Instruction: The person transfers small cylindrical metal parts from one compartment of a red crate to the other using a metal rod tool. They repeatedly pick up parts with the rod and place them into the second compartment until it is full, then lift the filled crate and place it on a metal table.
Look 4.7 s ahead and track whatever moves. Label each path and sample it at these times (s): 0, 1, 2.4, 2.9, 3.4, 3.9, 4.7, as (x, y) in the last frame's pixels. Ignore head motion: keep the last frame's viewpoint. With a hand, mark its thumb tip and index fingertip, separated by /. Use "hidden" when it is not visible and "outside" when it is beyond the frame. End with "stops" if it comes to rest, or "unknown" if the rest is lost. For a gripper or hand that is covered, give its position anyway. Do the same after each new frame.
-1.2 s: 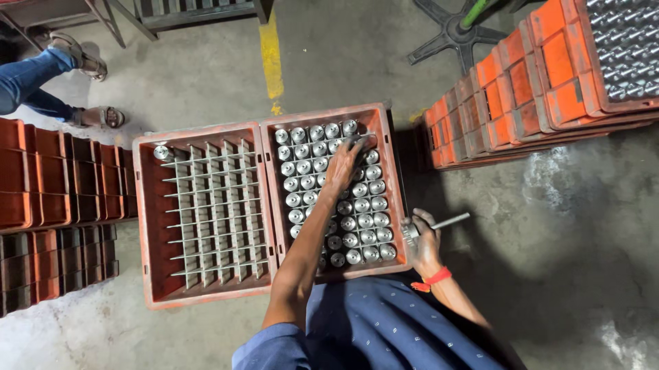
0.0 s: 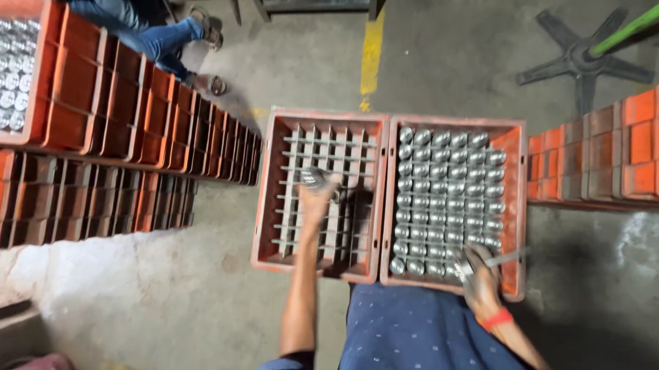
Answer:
red crate filled with metal parts: (453, 202) (453, 202) (453, 202) (453, 200) (484, 250) (479, 270) (606, 194)
metal rod tool: (492, 262) (564, 244) (469, 321) (446, 282) (574, 260) hidden hidden
small cylindrical metal part: (312, 179) (455, 197) (505, 140) (493, 136) (424, 195) (418, 257) (491, 170)
left hand: (338, 177)/(326, 178) (465, 206)/(449, 184) (433, 251)/(433, 225) (401, 272)/(406, 265) (417, 271)/(392, 261) (397, 284)/(393, 287) (475, 227)/(462, 226)
right hand: (468, 249)/(466, 241) (536, 223)/(538, 214) (457, 301)/(432, 297) (429, 263)/(421, 262) (544, 264)/(542, 260) (547, 255)/(552, 237) outside

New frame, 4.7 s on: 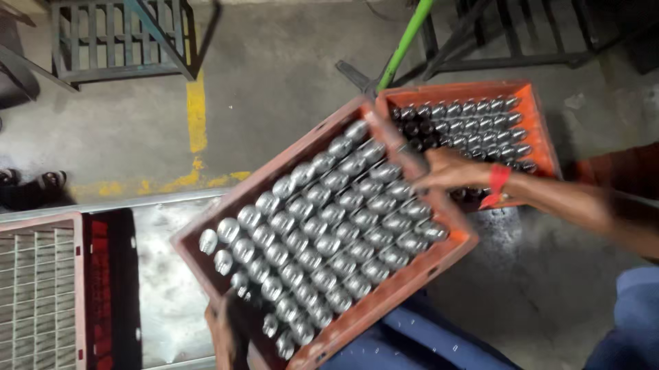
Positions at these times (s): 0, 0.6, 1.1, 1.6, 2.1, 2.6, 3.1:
red crate filled with metal parts: (324, 236) (460, 146) (467, 141) (476, 129) hidden hidden hidden
metal rod tool: hidden (567, 119) (577, 120) (457, 208) (361, 278) (338, 304) (335, 273)
small cylindrical metal part: (209, 242) (366, 99) (373, 97) hidden hidden hidden hidden
left hand: (229, 292)/(233, 288) (379, 145)/(359, 144) (386, 132)/(363, 137) (283, 278)/(269, 284) outside outside outside
right hand: (417, 190)/(429, 182) (540, 137)/(537, 143) (549, 138)/(551, 148) (534, 198)/(541, 201) (345, 290)/(353, 291) (330, 320)/(338, 318) (320, 276)/(329, 277)

